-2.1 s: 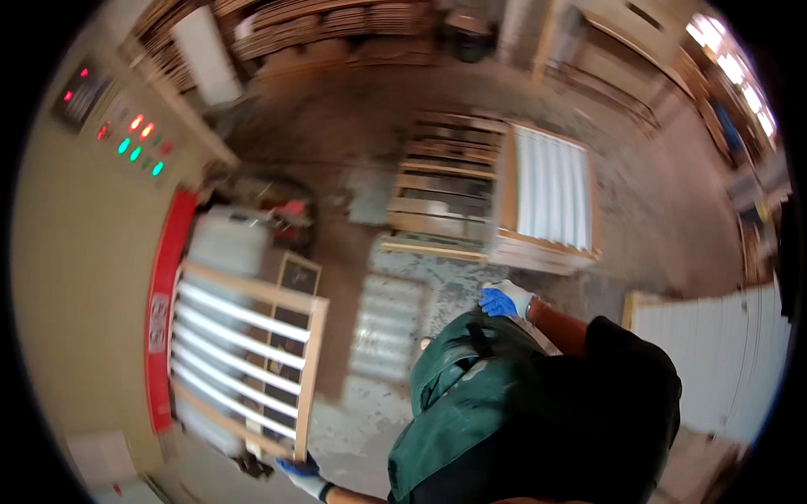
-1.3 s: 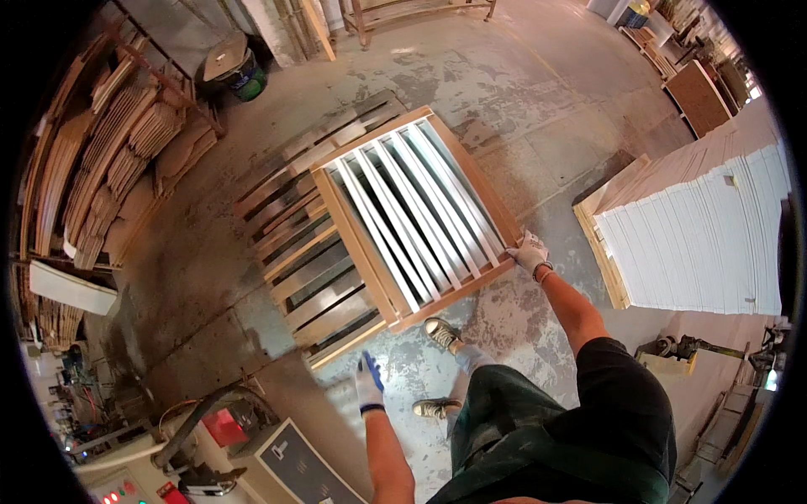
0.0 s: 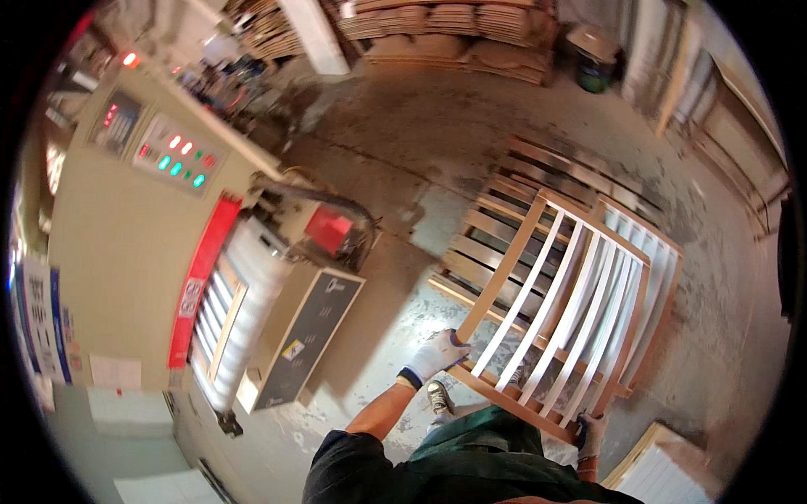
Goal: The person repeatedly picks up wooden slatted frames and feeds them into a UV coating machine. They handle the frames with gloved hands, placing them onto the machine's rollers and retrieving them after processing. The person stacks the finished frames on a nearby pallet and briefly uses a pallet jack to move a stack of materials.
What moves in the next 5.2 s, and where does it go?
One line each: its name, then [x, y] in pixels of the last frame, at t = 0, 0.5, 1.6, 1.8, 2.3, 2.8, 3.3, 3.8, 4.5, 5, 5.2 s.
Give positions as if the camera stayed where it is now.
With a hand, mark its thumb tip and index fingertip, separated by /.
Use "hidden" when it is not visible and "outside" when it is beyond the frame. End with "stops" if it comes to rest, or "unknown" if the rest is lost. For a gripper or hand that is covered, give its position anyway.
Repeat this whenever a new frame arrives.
wooden frame with white slats: [555, 312] [159, 439] [145, 417] [145, 411] [135, 415] [123, 426] stops
wooden frame with white slats: [555, 309] [264, 370] [198, 384] [198, 377] [200, 376] [201, 404] [209, 413] [211, 414] [220, 415] [225, 408] [223, 402]
left hand: [470, 348]/[458, 342] [328, 419]/[328, 417] [266, 436]/[275, 441] [266, 435]/[277, 433] [254, 429]/[264, 434] [268, 455]/[277, 461] [275, 463]/[283, 469] [279, 467]/[288, 471] [284, 470]/[295, 476] [281, 464]/[288, 469] [277, 457]/[279, 462]
right hand: [583, 412]/[587, 408] [480, 375]/[485, 359] [317, 346]/[324, 342] [302, 335]/[305, 332] [298, 332]/[303, 328] [319, 369]/[323, 366] [331, 382]/[335, 378] [334, 387]/[338, 384] [342, 396]/[346, 392] [332, 381]/[336, 381] [319, 372]/[324, 371]

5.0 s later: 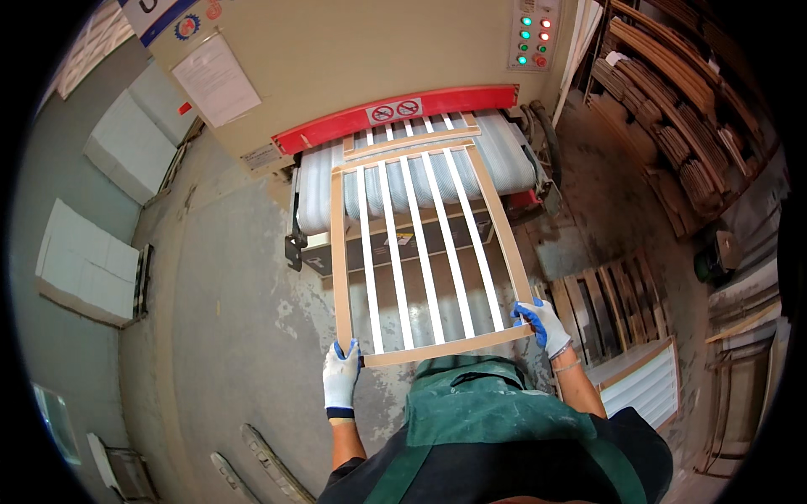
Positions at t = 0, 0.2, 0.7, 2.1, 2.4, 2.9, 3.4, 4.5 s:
wooden frame with white slats: [425, 249] [422, 239] [421, 218] hidden hidden hidden [403, 145] [403, 145]
wooden frame with white slats: hidden hidden hidden hidden [656, 416] [661, 410] [677, 382] [476, 264]
wooden frame with white slats: hidden [639, 387] [639, 387] [644, 414] [654, 415] [659, 409] [662, 382] [474, 262]
left hand: [356, 344]/[348, 352] [353, 333]/[340, 336] [350, 303]/[347, 313] [581, 379]/[571, 376] [580, 394]/[573, 387] [586, 382]/[581, 371] [586, 365]/[576, 358] [377, 347]/[374, 354]
right hand: [520, 305]/[516, 307] [519, 291]/[514, 292] [532, 293]/[522, 291] [585, 468]/[588, 479] [577, 464]/[583, 476] [575, 462]/[579, 469] [582, 462]/[584, 461] [533, 312]/[541, 306]

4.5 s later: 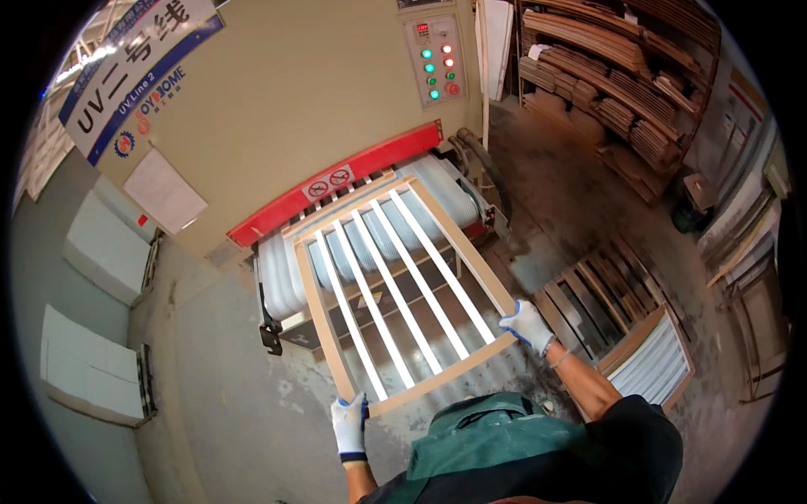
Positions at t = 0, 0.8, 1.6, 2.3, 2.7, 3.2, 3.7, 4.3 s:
wooden frame with white slats: [396, 290] [366, 262] [325, 213] stops
wooden frame with white slats: [396, 290] [378, 264] [381, 288] [384, 305] [383, 308] [383, 311] [381, 309] [375, 294]
left hand: [362, 395]/[362, 402] [328, 357]/[344, 359] [339, 388]/[345, 398] [347, 409]/[345, 419] [350, 411]/[346, 421] [352, 416]/[346, 426] [349, 414]/[344, 426] [341, 391]/[331, 398]
right hand: [502, 322]/[509, 314] [478, 283]/[479, 284] [489, 317]/[488, 315] [499, 341]/[497, 336] [499, 346]/[498, 344] [497, 352]/[496, 350] [491, 346]/[491, 346] [481, 317]/[481, 319]

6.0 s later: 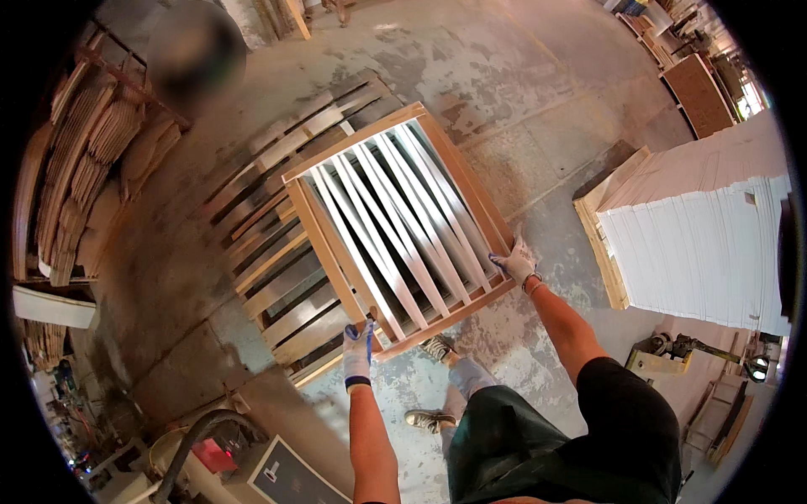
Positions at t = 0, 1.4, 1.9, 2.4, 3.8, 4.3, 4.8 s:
wooden frame with white slats: [398, 231] outside outside hidden hidden hidden hidden
left hand: [370, 327]/[358, 322] outside outside outside outside outside outside
right hand: [492, 258]/[520, 235] [501, 382]/[501, 370] outside/[343, 500] outside outside outside outside

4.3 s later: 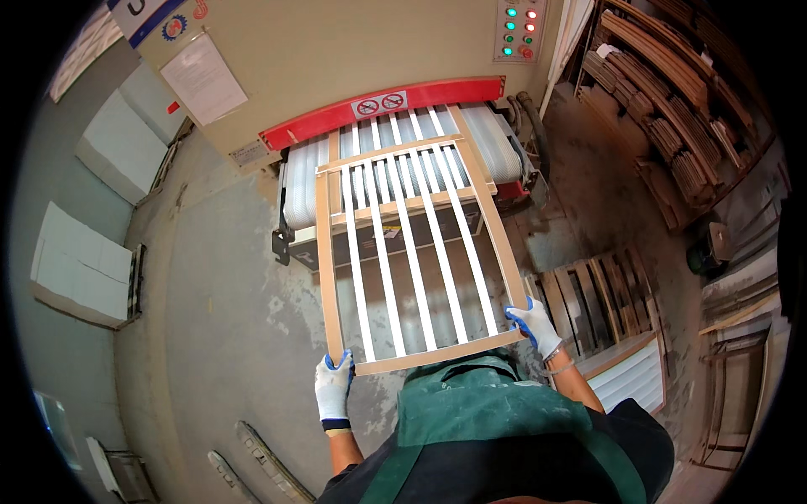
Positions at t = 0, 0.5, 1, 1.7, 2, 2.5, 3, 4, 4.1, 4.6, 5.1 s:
wooden frame with white slats: [415, 251] [415, 257] [412, 261] [411, 247] [409, 233] [403, 210] [391, 205] hidden hidden hidden [387, 138]
wooden frame with white slats: hidden hidden hidden hidden hidden hidden hidden hidden [619, 400] [623, 400] [635, 382]
wooden frame with white slats: [624, 381] [624, 381] [624, 381] [624, 381] [624, 381] [624, 381] [624, 381] [667, 405] [669, 406] [678, 402] [695, 378]
left hand: [348, 353]/[346, 364] [351, 360]/[343, 367] [350, 364]/[341, 371] [350, 350]/[335, 354] [350, 331]/[336, 335] [343, 297]/[332, 308] [312, 285]/[318, 288] [570, 387]/[563, 372] [576, 392]/[571, 378] [578, 385]/[573, 375] [584, 369]/[572, 360]
right hand: [508, 309]/[510, 306] [508, 319]/[511, 315] [503, 325]/[506, 319] [504, 305]/[505, 305] [503, 280]/[506, 283] [499, 258]/[496, 257] [547, 362]/[543, 366] [579, 453]/[582, 463] [576, 453]/[580, 462] [582, 456]/[583, 464] [590, 455]/[591, 453]

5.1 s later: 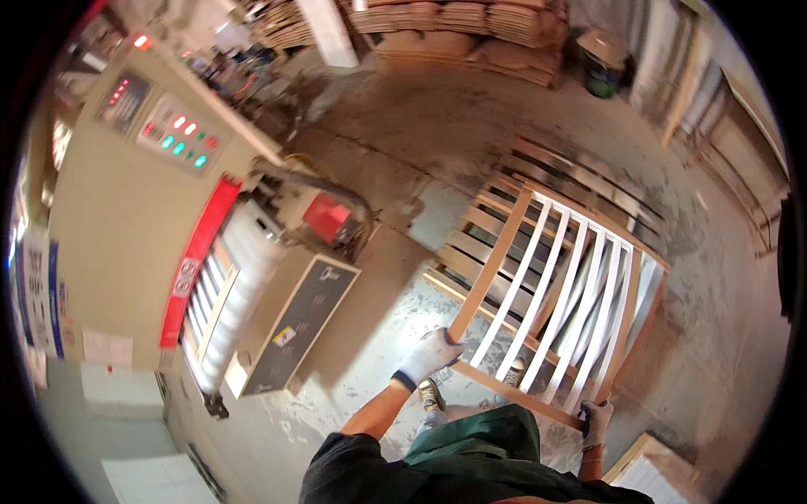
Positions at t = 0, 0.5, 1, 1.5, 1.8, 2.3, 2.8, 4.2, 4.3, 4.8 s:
wooden frame with white slats: [550, 310] [291, 329] [230, 360] [219, 338] [219, 333] [215, 324] [184, 302] stops
wooden frame with white slats: [550, 306] [214, 374] [174, 387] [174, 360] [178, 354] [181, 350] [164, 376] [151, 390] stops
left hand: [462, 346]/[448, 342] [314, 419]/[312, 416] [275, 439]/[279, 442] [247, 415]/[255, 420] [240, 414]/[249, 409] [237, 404]/[246, 401] [241, 422]/[250, 427] [263, 444]/[270, 450] stops
right hand: [586, 401]/[590, 397] [459, 361]/[462, 349] [333, 343]/[343, 330] [306, 324]/[316, 316] [286, 310]/[291, 309] [285, 307]/[294, 307] [305, 343]/[310, 341] [332, 375]/[339, 369] [332, 377]/[338, 370] [325, 373]/[331, 367]

